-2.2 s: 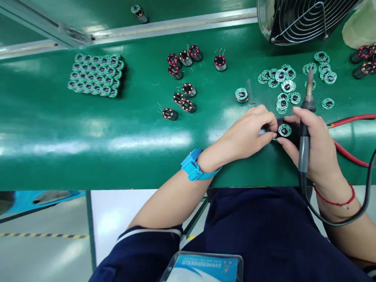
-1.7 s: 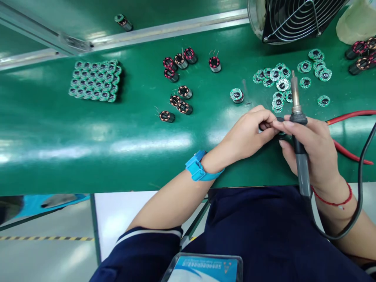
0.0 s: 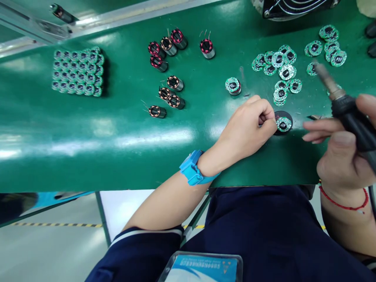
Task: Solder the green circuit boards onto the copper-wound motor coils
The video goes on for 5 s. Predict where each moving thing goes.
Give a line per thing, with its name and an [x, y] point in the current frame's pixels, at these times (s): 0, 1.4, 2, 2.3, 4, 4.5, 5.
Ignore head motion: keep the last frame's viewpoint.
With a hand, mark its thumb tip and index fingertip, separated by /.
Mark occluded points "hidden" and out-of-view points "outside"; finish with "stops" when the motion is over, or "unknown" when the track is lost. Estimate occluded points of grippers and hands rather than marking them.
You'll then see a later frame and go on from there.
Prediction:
soldering iron: hidden [318, 138] [297, 136] [289, 125] hidden hidden outside
motor coil with green board on top: [284, 124] [290, 125] [277, 133] [275, 125] hidden hidden hidden
left hand: [267, 122]/[270, 128] [288, 135]/[283, 125] [289, 127]/[288, 125] [286, 119]/[285, 130] outside unknown

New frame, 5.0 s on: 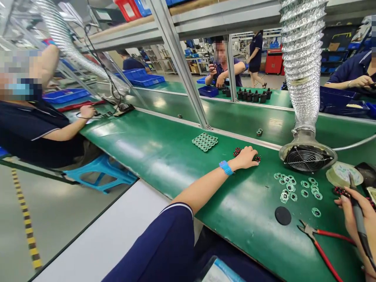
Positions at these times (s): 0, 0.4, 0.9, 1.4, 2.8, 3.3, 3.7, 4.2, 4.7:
soldering iron: [358, 215] [315, 215] [300, 220] [302, 229] [304, 233] [315, 224] [307, 220] [315, 222] [305, 215]
red copper-wound motor coil: [257, 158] [275, 185] [285, 211] [282, 214] [284, 222] [295, 210] [284, 212] stops
round green circuit board: hidden hidden hidden [282, 196] [282, 196] [282, 196] [286, 196] [289, 197] [290, 206]
left hand: [260, 159]/[259, 154] [282, 193]/[276, 188] [283, 211]/[278, 211] [277, 209]/[275, 206] [267, 202]/[266, 205] [260, 194]/[260, 192] [281, 193]/[285, 192] [289, 197]/[290, 194] [289, 207]/[285, 207]
right hand: [341, 200]/[347, 187] [296, 213]/[301, 198] [282, 220]/[291, 204] [281, 228]/[292, 208] [282, 234]/[293, 214] [292, 219]/[302, 204] [292, 222]/[297, 204] [295, 219]/[306, 204] [289, 215]/[296, 198]

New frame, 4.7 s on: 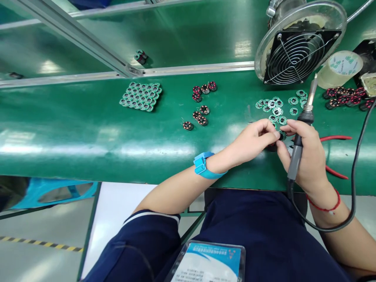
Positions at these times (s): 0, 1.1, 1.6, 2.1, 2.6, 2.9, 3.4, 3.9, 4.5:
soldering iron: [300, 137] [290, 145] [283, 145] [291, 143] [294, 147] [295, 148] [315, 146] [304, 153] [301, 152]
round green circuit board: [280, 135] [274, 143] [273, 142] stops
left hand: [279, 136]/[274, 138] [263, 143]/[271, 139] [268, 139]/[269, 141] [272, 140]/[272, 143] [273, 140]/[273, 142] [271, 138]/[271, 141] [269, 138]/[269, 141] stops
right hand: [279, 144]/[288, 122] [279, 151]/[274, 136] [280, 151]/[268, 135] [279, 149]/[276, 131] [280, 150]/[277, 135] [282, 151]/[281, 135] [298, 148]/[314, 133] [311, 154]/[308, 145] [304, 152]/[302, 143]

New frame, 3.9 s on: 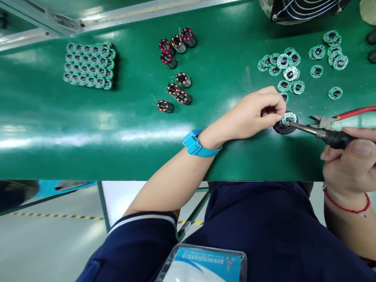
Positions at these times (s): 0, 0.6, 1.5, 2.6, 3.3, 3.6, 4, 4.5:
soldering iron: [340, 139] [337, 139] [341, 133] [305, 122] [306, 126] [308, 135] [313, 133] [347, 126]
left hand: [277, 116]/[276, 123] [277, 118]/[279, 124] [278, 117]/[279, 124] [270, 117]/[281, 126] [282, 125]/[280, 126] [281, 120]/[281, 123] [276, 116]/[276, 122] [275, 115]/[275, 122]
right hand: [358, 143]/[346, 127] [348, 141]/[338, 124] [311, 129]/[327, 93] [287, 125]/[285, 101] [286, 127]/[289, 100] [291, 134]/[285, 115] [297, 129]/[296, 111] [358, 141]/[356, 107]

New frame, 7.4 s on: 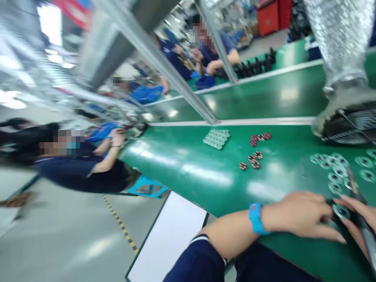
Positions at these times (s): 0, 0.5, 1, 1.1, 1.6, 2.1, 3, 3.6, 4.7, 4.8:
soldering iron: hidden hidden hidden [366, 222] [373, 227] outside outside outside outside outside
red copper-wound motor coil: [337, 211] hidden hidden hidden [337, 204] stops
round green circuit board: [342, 211] [336, 210] [339, 202] stops
left hand: [348, 246]/[323, 223] [334, 217]/[328, 209] [338, 213]/[334, 211] [337, 207]/[335, 208] [331, 201]/[332, 205] [323, 197]/[328, 204] stops

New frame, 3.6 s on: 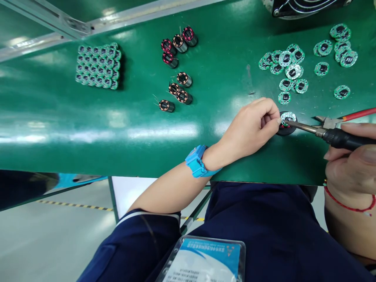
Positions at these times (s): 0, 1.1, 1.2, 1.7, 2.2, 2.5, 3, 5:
soldering iron: [341, 139] [354, 114] [331, 130] [315, 125] [330, 127] [336, 130] [330, 136] outside
red copper-wound motor coil: [286, 125] [286, 125] [286, 125] [283, 123] [281, 120] [284, 117] [286, 128] hidden
round green circuit board: [288, 119] [288, 119] [288, 119] [291, 121] [302, 122] [305, 125] [300, 130] hidden
left hand: [273, 121]/[276, 128] [272, 121]/[275, 128] [273, 122]/[275, 128] [273, 124]/[278, 123] [286, 127]/[287, 122] [299, 133]/[291, 120] [300, 119]/[305, 114] unknown
right hand: [374, 150]/[350, 124] [331, 134]/[371, 88] [303, 130]/[316, 97] [288, 132]/[295, 100] [295, 134]/[314, 105] [294, 138]/[318, 113] [291, 141]/[305, 126] outside

